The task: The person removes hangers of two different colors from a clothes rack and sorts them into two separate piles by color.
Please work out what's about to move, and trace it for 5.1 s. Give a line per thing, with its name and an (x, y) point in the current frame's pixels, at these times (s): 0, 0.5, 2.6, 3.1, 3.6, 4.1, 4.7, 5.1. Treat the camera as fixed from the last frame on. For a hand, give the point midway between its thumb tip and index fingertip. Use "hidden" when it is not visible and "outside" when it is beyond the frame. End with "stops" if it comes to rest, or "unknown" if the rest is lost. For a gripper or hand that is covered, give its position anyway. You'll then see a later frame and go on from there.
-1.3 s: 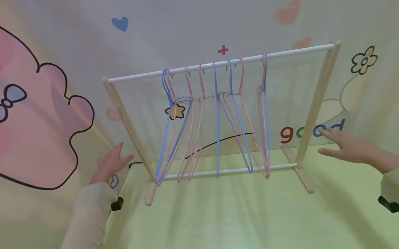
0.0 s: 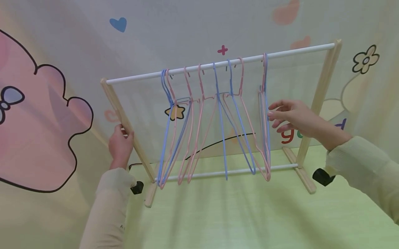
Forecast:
blue wire hanger: (269, 123) (269, 120) (330, 153) (313, 174) (303, 196) (293, 205) (290, 207) (291, 210)
right hand: (266, 114) (263, 112) (341, 155) (330, 172) (319, 187) (314, 195) (310, 200) (309, 202)

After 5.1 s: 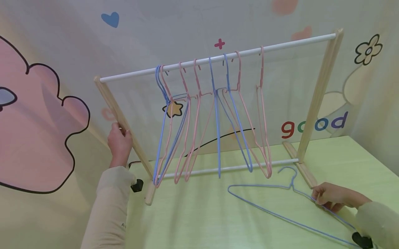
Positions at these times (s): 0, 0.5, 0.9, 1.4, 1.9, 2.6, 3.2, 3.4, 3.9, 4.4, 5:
pink wire hanger: (264, 122) (264, 122) (264, 122) (264, 122) (264, 121) (278, 111) (294, 132) (293, 145) (286, 167) (272, 187) (246, 196)
right hand: (310, 198) (301, 182) (287, 154) (272, 126) (260, 113) (274, 110) (298, 135) (299, 146) (294, 167) (282, 182) (261, 193)

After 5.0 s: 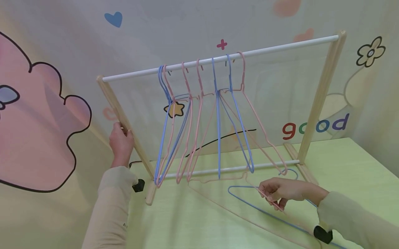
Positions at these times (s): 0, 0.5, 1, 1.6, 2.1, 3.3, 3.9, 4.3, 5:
pink wire hanger: (247, 196) (226, 202) (209, 204) (201, 206) (202, 208) (199, 214) stops
right hand: (262, 193) (243, 197) (228, 197) (218, 197) (219, 197) (220, 199) (223, 192) (238, 185) (259, 155)

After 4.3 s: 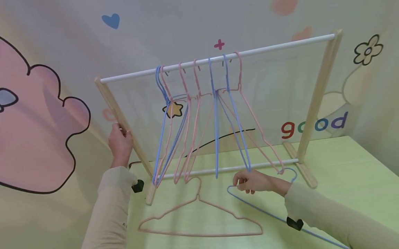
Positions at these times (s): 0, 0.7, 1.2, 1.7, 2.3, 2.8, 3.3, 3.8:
pink wire hanger: (247, 119) (247, 119) (247, 119) (248, 119) (260, 110) (279, 118) (284, 134) (277, 152)
right hand: (236, 184) (257, 154) (260, 121) (250, 117) (263, 115) (287, 126) (296, 140) (289, 157)

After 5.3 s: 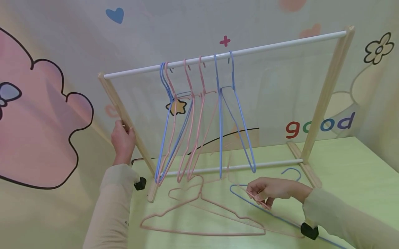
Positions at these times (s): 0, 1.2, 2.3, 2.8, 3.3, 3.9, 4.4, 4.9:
pink wire hanger: (229, 198) (202, 210) (200, 213) stops
right hand: (252, 194) (220, 202) (223, 200) (227, 186) (240, 155) (246, 129) (240, 115) (237, 113)

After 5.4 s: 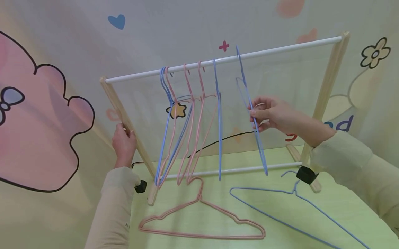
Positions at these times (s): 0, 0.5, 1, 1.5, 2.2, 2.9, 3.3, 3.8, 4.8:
blue wire hanger: (250, 116) (269, 106) (281, 120) (291, 137) (296, 169) (297, 192) (295, 200) (295, 205) (293, 209)
right hand: (248, 113) (274, 111) (291, 127) (305, 143) (310, 170) (312, 190) (313, 197) (313, 202) (311, 203)

